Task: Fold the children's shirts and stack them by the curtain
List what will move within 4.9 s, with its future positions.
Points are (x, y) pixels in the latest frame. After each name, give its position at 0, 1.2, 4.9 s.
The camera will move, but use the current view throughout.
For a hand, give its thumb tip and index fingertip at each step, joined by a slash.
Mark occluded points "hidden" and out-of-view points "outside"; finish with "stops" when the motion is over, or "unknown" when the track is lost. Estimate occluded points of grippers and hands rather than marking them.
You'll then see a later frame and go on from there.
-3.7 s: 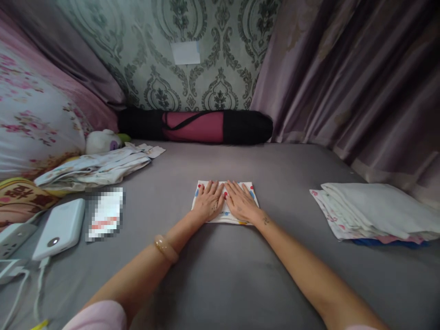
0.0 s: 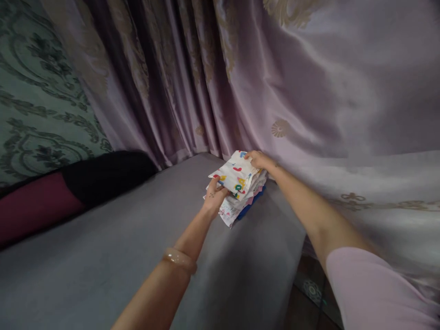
folded white shirt with multicolored print: (237, 174) (235, 180) (80, 303)
right hand: (254, 161)/(245, 158) (236, 168)/(238, 165) (139, 294)/(135, 279)

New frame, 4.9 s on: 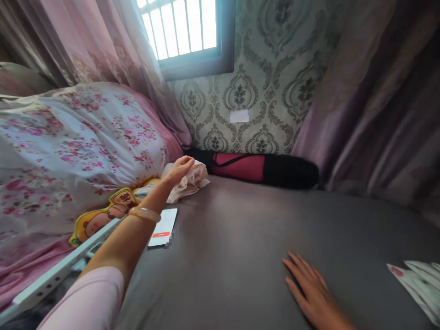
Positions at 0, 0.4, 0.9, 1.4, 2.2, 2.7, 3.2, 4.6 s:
white long-sleeved shirt with lion print: (188, 181) (260, 224) (284, 264) (288, 277) (289, 271) (283, 231) (292, 248) (267, 298)
left hand: (197, 160)/(195, 163) (261, 183)/(256, 187) (272, 237)/(283, 227) (301, 244)/(306, 247) (253, 233)/(250, 236) (246, 169)/(249, 165) (255, 179)/(251, 180) (237, 223)/(234, 226)
right hand: (288, 276)/(282, 260) (279, 221)/(277, 204) (336, 245)/(323, 249) (310, 260)/(303, 241) (318, 241)/(311, 238) (369, 205)/(354, 194) (382, 212)/(359, 202) (298, 243)/(300, 245)

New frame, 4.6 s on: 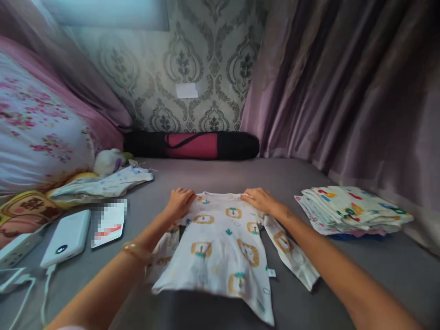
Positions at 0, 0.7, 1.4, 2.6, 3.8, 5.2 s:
white long-sleeved shirt with lion print: (223, 243) (219, 222) (218, 218) (212, 209) (211, 211) (216, 208)
left hand: (195, 195)/(193, 199) (196, 179)/(193, 182) (204, 176)/(202, 178) (240, 187)/(245, 184) (247, 191)/(245, 184) (163, 204)/(153, 211)
right hand: (243, 196)/(245, 199) (233, 182)/(236, 183) (227, 176)/(228, 177) (276, 210)/(278, 210) (256, 187)/(256, 182) unknown

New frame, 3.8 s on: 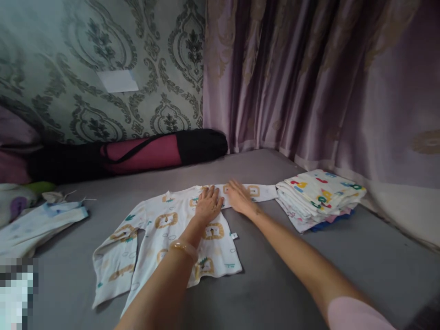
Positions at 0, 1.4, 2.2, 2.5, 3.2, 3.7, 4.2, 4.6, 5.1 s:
white long-sleeved shirt with lion print: (184, 231) (178, 242) (184, 233) stops
left hand: (221, 199)/(218, 189) (101, 257)/(84, 274) (67, 259)/(84, 246) (70, 244)/(71, 239) (48, 230)/(50, 225) (53, 236)/(50, 235) (126, 208)/(131, 200) (132, 215)/(126, 207) (96, 224)/(87, 220)

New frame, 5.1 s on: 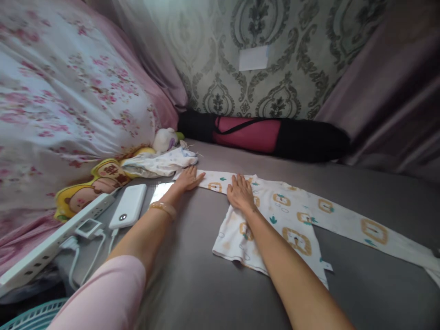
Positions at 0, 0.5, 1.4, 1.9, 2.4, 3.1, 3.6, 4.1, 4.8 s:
white long-sleeved shirt with lion print: (272, 222) (272, 222) (272, 232) (270, 231) (271, 230) (271, 230) (265, 220) stops
left hand: (202, 175)/(196, 169) (208, 183)/(201, 181) (227, 238)/(218, 237) (218, 239)/(219, 235) (268, 227)/(268, 218) (236, 253)/(243, 239) (229, 194)/(222, 195) (225, 188)/(226, 187) (228, 190)/(224, 188)
right hand: (230, 186)/(234, 177) (263, 192)/(257, 183) (327, 286)/(327, 285) (334, 295)/(315, 276) (278, 219)/(274, 207) (295, 311)/(282, 271) (246, 213)/(240, 211) (231, 215)/(238, 200) (224, 228)/(227, 208)

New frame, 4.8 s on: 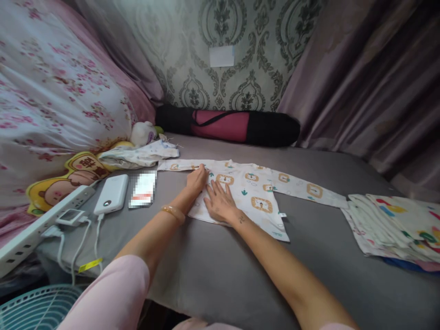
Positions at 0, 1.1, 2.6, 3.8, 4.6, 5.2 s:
left hand: (208, 172)/(205, 171) (266, 195)/(272, 190) (248, 231)/(248, 216) (211, 213)/(213, 198) (216, 209)/(216, 198) (268, 179)/(273, 175)
right hand: (205, 199)/(207, 185) (289, 193)/(282, 192) (259, 210)/(260, 196) (335, 198)/(328, 196) unknown

